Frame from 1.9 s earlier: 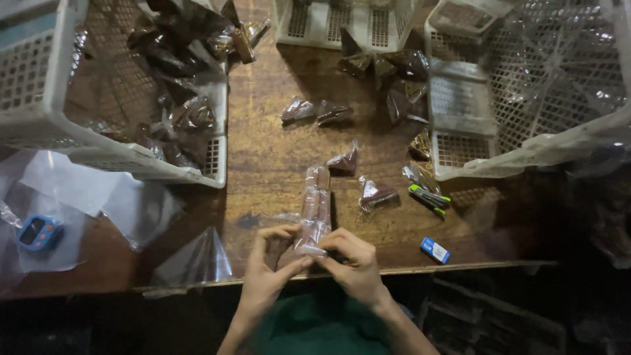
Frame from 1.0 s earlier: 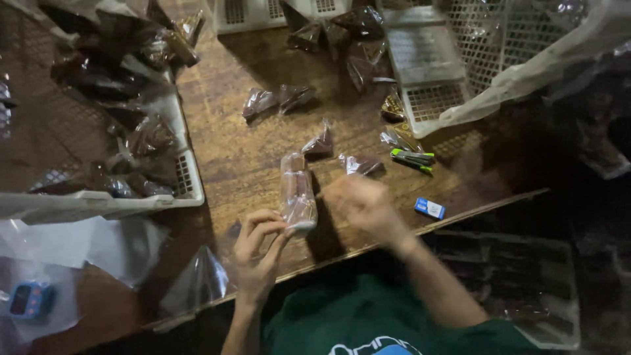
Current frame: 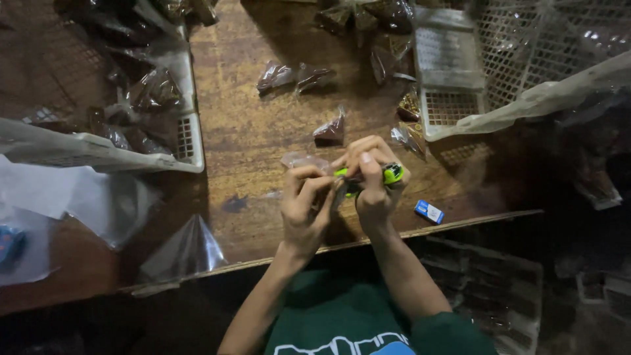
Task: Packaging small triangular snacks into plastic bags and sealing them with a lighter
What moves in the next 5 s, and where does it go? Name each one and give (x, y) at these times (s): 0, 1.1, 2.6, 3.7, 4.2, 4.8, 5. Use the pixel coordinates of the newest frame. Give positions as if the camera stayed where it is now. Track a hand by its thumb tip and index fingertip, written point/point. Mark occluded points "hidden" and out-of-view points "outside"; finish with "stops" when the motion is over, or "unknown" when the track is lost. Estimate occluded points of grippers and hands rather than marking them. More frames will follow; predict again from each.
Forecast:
green and black stapler: (369, 177) (405, 174) (401, 186) stops
clear plastic bag for gold-patterned snacks: hidden hidden (271, 219) (257, 133) (263, 137) (245, 99) (245, 99)
wrapped triangular snack: (314, 76) (314, 76) (314, 76) (314, 76) (314, 76) (314, 76) (347, 86)
left hand: (337, 184)/(334, 181) (302, 174)/(300, 170) (268, 214)/(257, 218) (244, 100)/(251, 108) (231, 111)/(201, 101) (311, 73)/(286, 51) (347, 71)/(324, 57)
right hand: (363, 148)/(349, 176) (380, 166)/(395, 169) (459, 160)/(449, 152) (290, 230)/(295, 177) (299, 174)/(299, 178) (407, 199)/(403, 194) (407, 196)/(406, 190)

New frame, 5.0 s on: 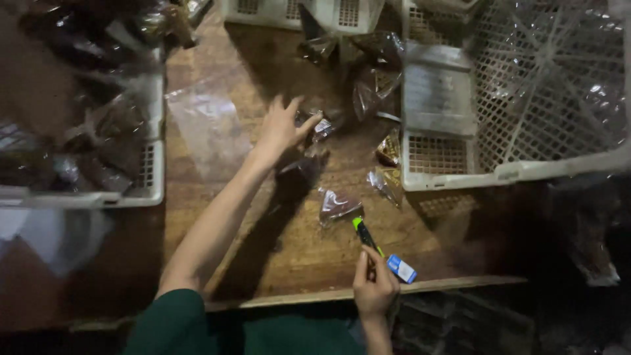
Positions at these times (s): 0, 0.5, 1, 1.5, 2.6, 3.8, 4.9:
clear plastic bag for gold-patterned snacks: (209, 128) (209, 128) (209, 128) (209, 128) (209, 128) (209, 128) (222, 141)
wrapped triangular snack: (318, 49) (314, 95) (309, 148) (313, 131) hidden hidden hidden
left hand: (317, 111)/(297, 92) (356, 52)/(341, 46) (308, 133)/(309, 136) (309, 145)/(316, 113) (251, 230)/(248, 205) (259, 202)/(247, 193) (247, 210)/(246, 197)
right hand: (365, 253)/(365, 246) (377, 261)/(378, 254) (345, 248)/(353, 231) (306, 254)/(318, 235) (288, 240)/(292, 207) (293, 254)/(272, 227) (243, 256)/(226, 238)

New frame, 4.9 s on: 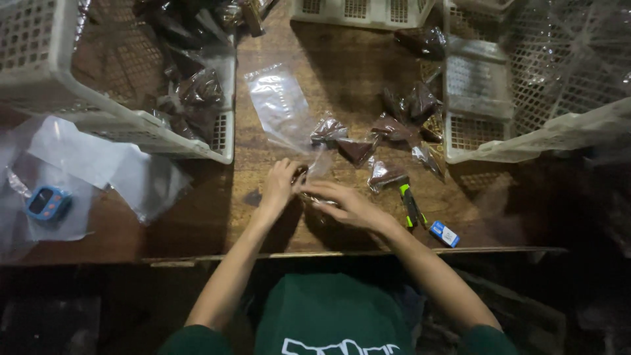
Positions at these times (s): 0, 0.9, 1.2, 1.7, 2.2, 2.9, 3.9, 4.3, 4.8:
clear plastic bag for gold-patterned snacks: (284, 116) (282, 166) (288, 172) (281, 166) (281, 166) (281, 166) (276, 165) (270, 147) (282, 145)
wrapped triangular snack: (328, 130) (328, 130) (328, 130) (332, 129) (376, 140) (383, 165) (338, 186) (305, 170) hidden
wrapped triangular snack: (392, 128) (392, 128) (392, 128) (392, 128) (392, 128) (402, 169) hidden hidden hidden
left hand: (301, 180)/(301, 168) (307, 202)/(301, 201) (304, 202)/(299, 197) (327, 145)/(323, 117) (383, 143)/(381, 116) (380, 168)/(387, 168) (325, 187)/(310, 158) (317, 195)/(306, 151) (296, 171)/(308, 151)
right hand: (315, 204)/(300, 188) (311, 178)/(316, 164) (295, 177)/(305, 169) (356, 190)/(357, 178) (392, 176)/(393, 166) (409, 174)/(399, 170) (331, 203)/(332, 153) (311, 165)/(309, 164) (310, 191)/(322, 199)

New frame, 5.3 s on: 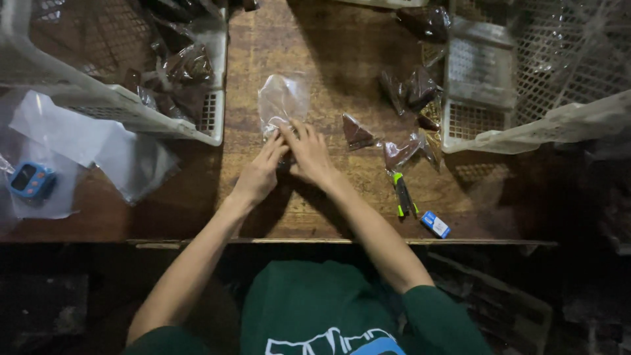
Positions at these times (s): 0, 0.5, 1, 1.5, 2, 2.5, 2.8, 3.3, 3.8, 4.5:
clear plastic bag for gold-patterned snacks: (283, 123) (272, 136) (274, 141) (271, 133) (267, 130) (267, 130) (267, 130) (267, 130) (267, 130) (261, 131)
wrapped triangular snack: (399, 152) (399, 152) (399, 152) (399, 152) (399, 152) (399, 152) (398, 161) (365, 165) (329, 164) (306, 173)
wrapped triangular snack: (393, 92) (393, 92) (393, 92) (393, 92) (400, 95) (412, 191) (421, 198) (379, 173) hidden hidden
left hand: (272, 166)/(284, 151) (280, 190)/(280, 174) (282, 121)/(269, 110) (306, 141)/(285, 99) (389, 102)/(404, 84) (402, 152)/(414, 135) (392, 170)/(404, 146) (366, 159)/(355, 141) (324, 153)/(324, 133) (289, 170)/(290, 145)
right hand: (292, 171)/(278, 125) (279, 164)/(279, 129) (283, 141)/(282, 117) (330, 204)/(332, 203) (395, 207)/(394, 204) (411, 186)/(410, 178) (417, 197)/(422, 189) (358, 188)/(396, 159) (328, 187)/(332, 155) (308, 191)/(303, 160)

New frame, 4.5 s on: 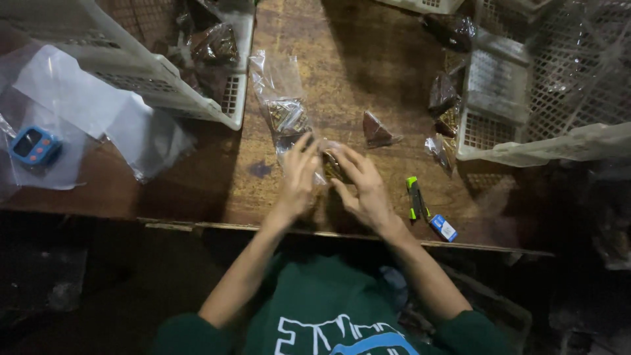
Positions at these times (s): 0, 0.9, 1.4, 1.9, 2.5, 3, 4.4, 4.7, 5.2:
clear plastic bag for gold-patterned snacks: (286, 118) (288, 123) (289, 118) (291, 128) (291, 125) (295, 128) (295, 128) (291, 126) (288, 120)
wrapped triangular snack: (377, 131) (377, 131) (377, 131) (377, 131) (377, 131) hidden (376, 162) (373, 163) (343, 181)
wrapped triangular snack: (333, 165) (315, 195) (307, 181) hidden hidden hidden hidden hidden hidden
wrapped triangular snack: (443, 95) (443, 95) (443, 95) (443, 95) (443, 95) (441, 102) (376, 165) hidden hidden
left hand: (315, 160)/(318, 135) (294, 174)/(295, 163) (296, 167)/(291, 160) (305, 179)/(298, 179) (314, 190)/(311, 190) (431, 120)/(449, 93) (382, 160)/(378, 142) (352, 172)/(346, 137) (330, 168)/(332, 153)
right hand: (333, 183)/(333, 152) (315, 204)/(307, 178) (308, 191)/(306, 166) (318, 154)/(316, 149) (311, 169)/(309, 156) (417, 185)/(414, 178) (376, 176)/(387, 152) (368, 179)/(376, 150) (330, 203)/(340, 161)

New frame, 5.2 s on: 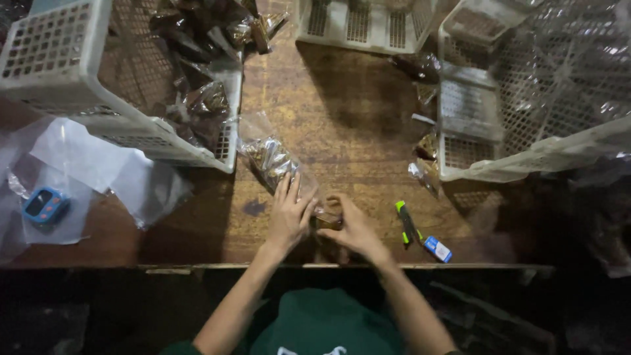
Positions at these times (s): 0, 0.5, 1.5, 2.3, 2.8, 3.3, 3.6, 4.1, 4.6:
clear plastic bag for gold-patterned snacks: (273, 163) (273, 165) (285, 160) (294, 164) stops
wrapped triangular snack: hidden hidden hidden hidden hidden hidden (376, 88) (400, 103) (400, 103)
wrapped triangular snack: hidden hidden hidden hidden hidden hidden hidden (379, 148) (409, 207)
left hand: (315, 203)/(316, 188) (308, 208)/(306, 181) (300, 221)/(304, 216) (267, 91)/(257, 87) outside (277, 42)/(259, 24) (355, 115)/(368, 98) (374, 155)/(374, 134) (409, 214)/(423, 194)
right hand: (318, 236)/(324, 195) (315, 193)/(311, 191) (303, 181)/(310, 171) (391, 244)/(379, 234) unknown

